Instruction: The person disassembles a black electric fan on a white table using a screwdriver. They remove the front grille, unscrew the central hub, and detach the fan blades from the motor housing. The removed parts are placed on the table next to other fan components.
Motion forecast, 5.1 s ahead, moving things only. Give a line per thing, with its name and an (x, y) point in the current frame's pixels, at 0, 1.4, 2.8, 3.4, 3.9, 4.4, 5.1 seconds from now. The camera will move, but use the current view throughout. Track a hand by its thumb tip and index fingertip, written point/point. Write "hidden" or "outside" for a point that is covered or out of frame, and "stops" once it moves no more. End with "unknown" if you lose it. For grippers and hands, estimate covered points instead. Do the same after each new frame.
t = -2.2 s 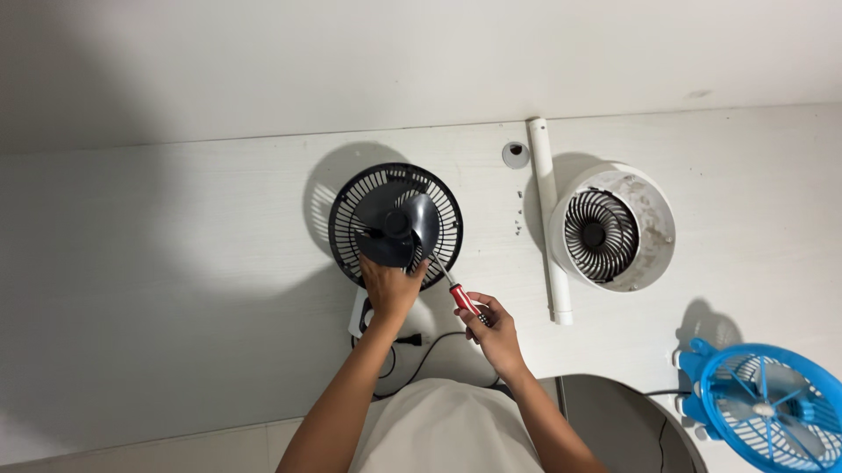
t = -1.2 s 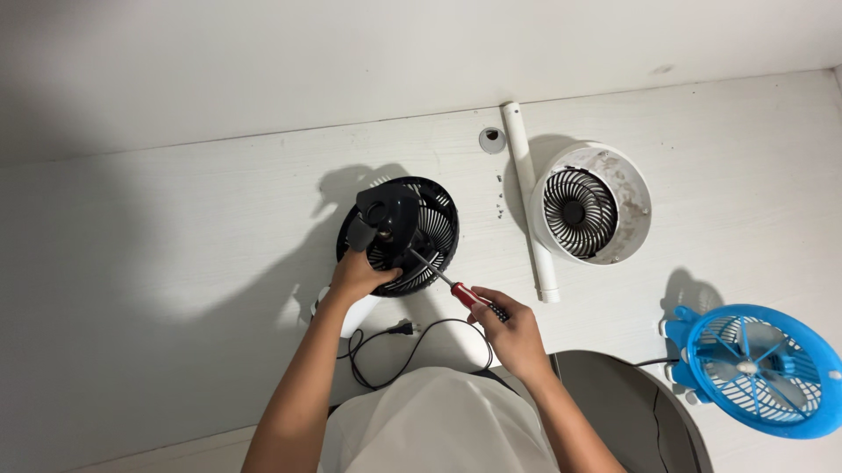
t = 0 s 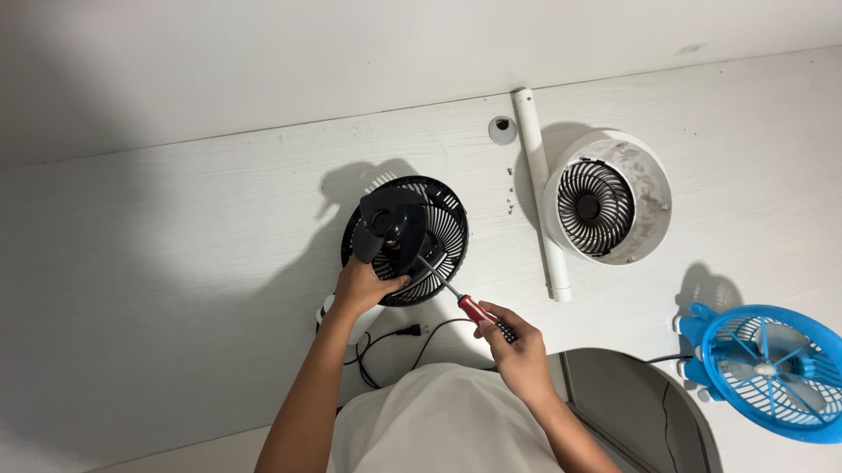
black electric fan with white base: (404, 242) (414, 255) (408, 228) (380, 220) (384, 227) stops
red and white screwdriver: (467, 304) (498, 313) (488, 285) (435, 273) (437, 283) (441, 288) (449, 289)
left hand: (408, 281)/(382, 241) (378, 279)/(386, 273) (399, 247)/(390, 244) (398, 248)/(366, 219) (396, 261)/(363, 216) stops
right hand: (485, 323)/(481, 306) (513, 315)/(499, 325) (499, 297)/(494, 291) (458, 289)/(452, 268) (448, 305)/(444, 276) (466, 296)/(448, 288) (464, 295)/(465, 301)

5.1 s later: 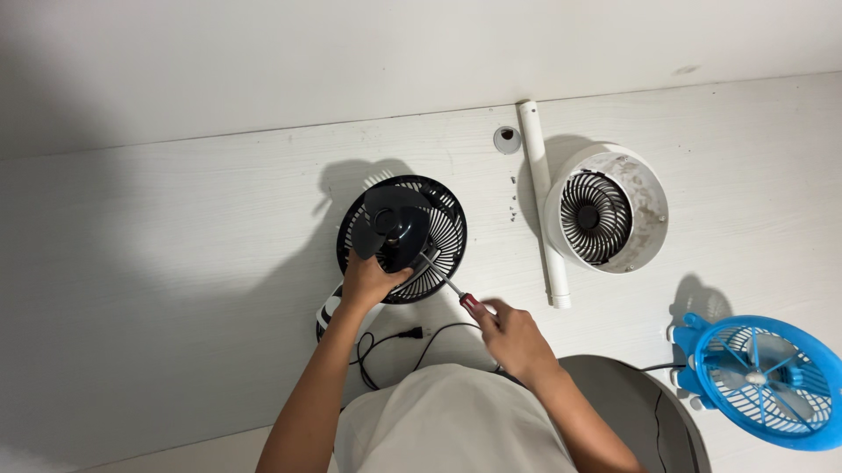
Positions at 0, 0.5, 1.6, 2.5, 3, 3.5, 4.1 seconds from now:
red and white screwdriver: (467, 300) (461, 304) (454, 302) (451, 298) (449, 295) (448, 308) (433, 313)
right hand: (483, 305)/(482, 311) (465, 322)/(469, 309) (465, 302)/(441, 313) (460, 292)/(442, 301) (456, 279)/(439, 301) (463, 306)/(432, 297) (442, 310)/(417, 318)

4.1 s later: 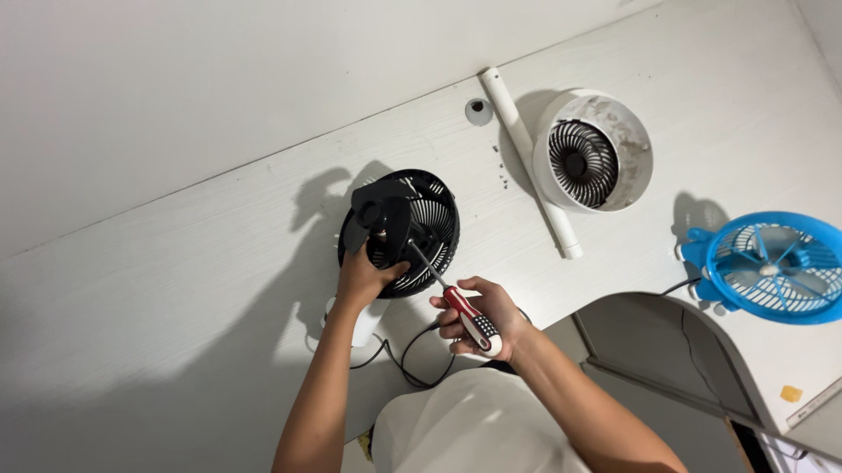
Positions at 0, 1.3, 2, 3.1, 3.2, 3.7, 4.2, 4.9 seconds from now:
black electric fan with white base: (399, 234) (404, 237) (403, 239) (405, 240) (406, 239) (410, 243) stops
red and white screwdriver: (451, 294) (465, 287) (470, 286) (491, 275) (493, 267) (489, 263) (470, 255) (462, 251)
left hand: (409, 266)/(377, 227) (416, 269)/(381, 229) (416, 270)/(387, 235) (418, 271)/(382, 231) (417, 269)/(383, 231) (424, 273)/(394, 236) (428, 274)/(398, 243) (428, 277)/(397, 248)
right hand: (459, 288)/(437, 303) (468, 282)/(464, 290) (471, 293)/(459, 277) (489, 290)/(489, 272) (492, 285)/(494, 269) (501, 292)/(500, 260) (469, 257)/(482, 246) (457, 254)/(469, 243)

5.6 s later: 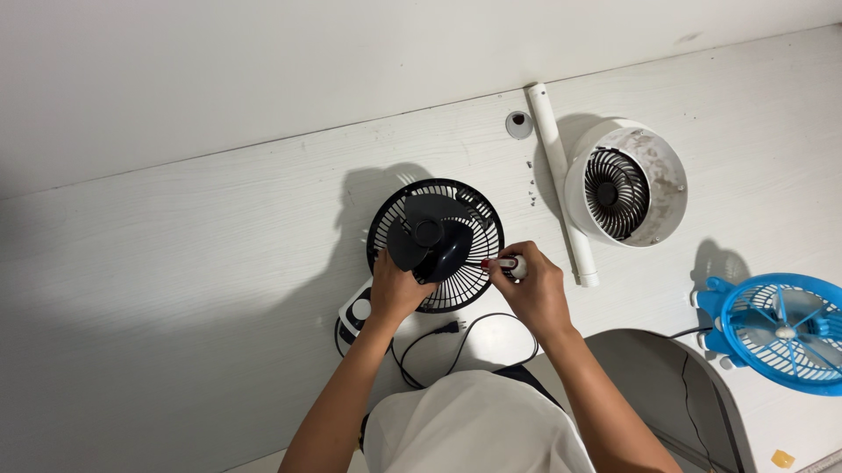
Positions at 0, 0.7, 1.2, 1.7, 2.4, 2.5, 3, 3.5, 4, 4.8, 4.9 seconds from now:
black electric fan with white base: (434, 247) (432, 247) (432, 248) (430, 249) (430, 249) (430, 249) (432, 250) (419, 253) (390, 255) (416, 246) (415, 249)
red and white screwdriver: (489, 264) (548, 249) (583, 202) (556, 184) (543, 219) (541, 223) (568, 240) (525, 270) (468, 300) (467, 279) (474, 270)
small metal screw: hidden (488, 240) (510, 192) (506, 165) (517, 171) stops
left hand: (442, 277)/(418, 241) (440, 278)/(416, 238) (441, 281)/(415, 244) (438, 283)/(409, 241) (438, 281)/(410, 241) (438, 281)/(410, 242) (441, 282)/(416, 244) (436, 279)/(395, 251) (420, 293)/(393, 279) (369, 254)/(350, 231) (373, 264)/(348, 237)
right hand: (490, 264)/(504, 256) (570, 247)/(586, 238) (613, 196)/(628, 196) (578, 186)/(586, 187) (560, 227)/(567, 233) (562, 228)/(567, 236) (613, 247)/(603, 252) (549, 286)/(535, 276) (459, 322)/(459, 312) (458, 291)/(458, 283) (467, 280)/(465, 272)

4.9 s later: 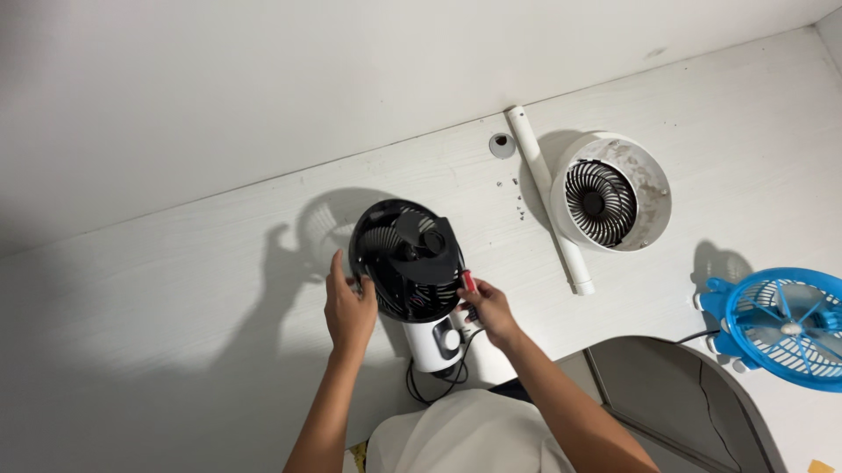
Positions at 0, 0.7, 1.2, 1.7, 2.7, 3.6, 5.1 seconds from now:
black electric fan with white base: (407, 261) (436, 266) (427, 270) (439, 280) (433, 279) (427, 281) (424, 279)
red and white screwdriver: (467, 279) (522, 269) (524, 283) (514, 293) (478, 304) (469, 305) (455, 314)
left hand: (366, 279)/(340, 255) (420, 298)/(410, 265) (433, 296)/(407, 275) (466, 308)/(432, 296) (468, 309)/(433, 303) (465, 308)/(434, 302) (458, 315)/(465, 300)
right hand: (461, 289)/(459, 281) (524, 296)/(518, 274) (545, 313)/(542, 290) (535, 308)/(552, 294) (483, 320)/(502, 303) (472, 321)/(492, 304) (479, 360)/(456, 346)

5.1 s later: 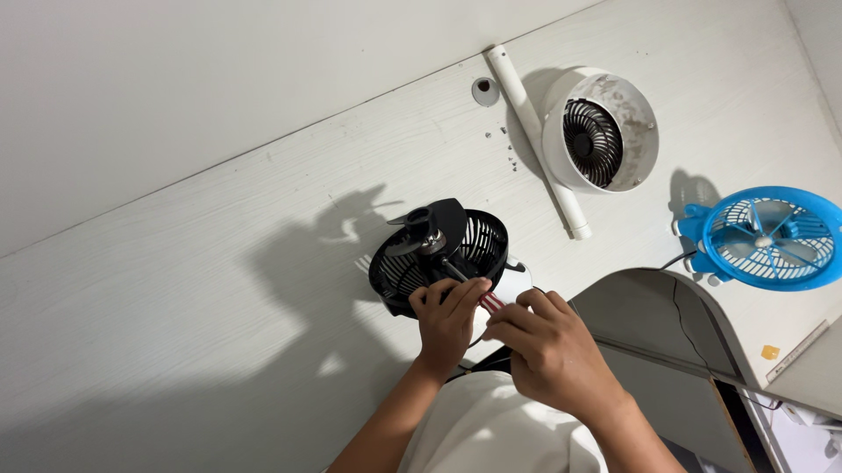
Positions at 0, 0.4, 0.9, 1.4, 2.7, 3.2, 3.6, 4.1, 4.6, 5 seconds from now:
right hand: (519, 343)/(493, 332) (512, 330)/(525, 304) (533, 342)/(506, 332) (508, 335)/(510, 301) (526, 355)/(502, 309) (538, 350)/(500, 321) (518, 327)/(529, 284) (514, 359)/(494, 335) (518, 344)/(509, 305) (501, 342)/(517, 306)

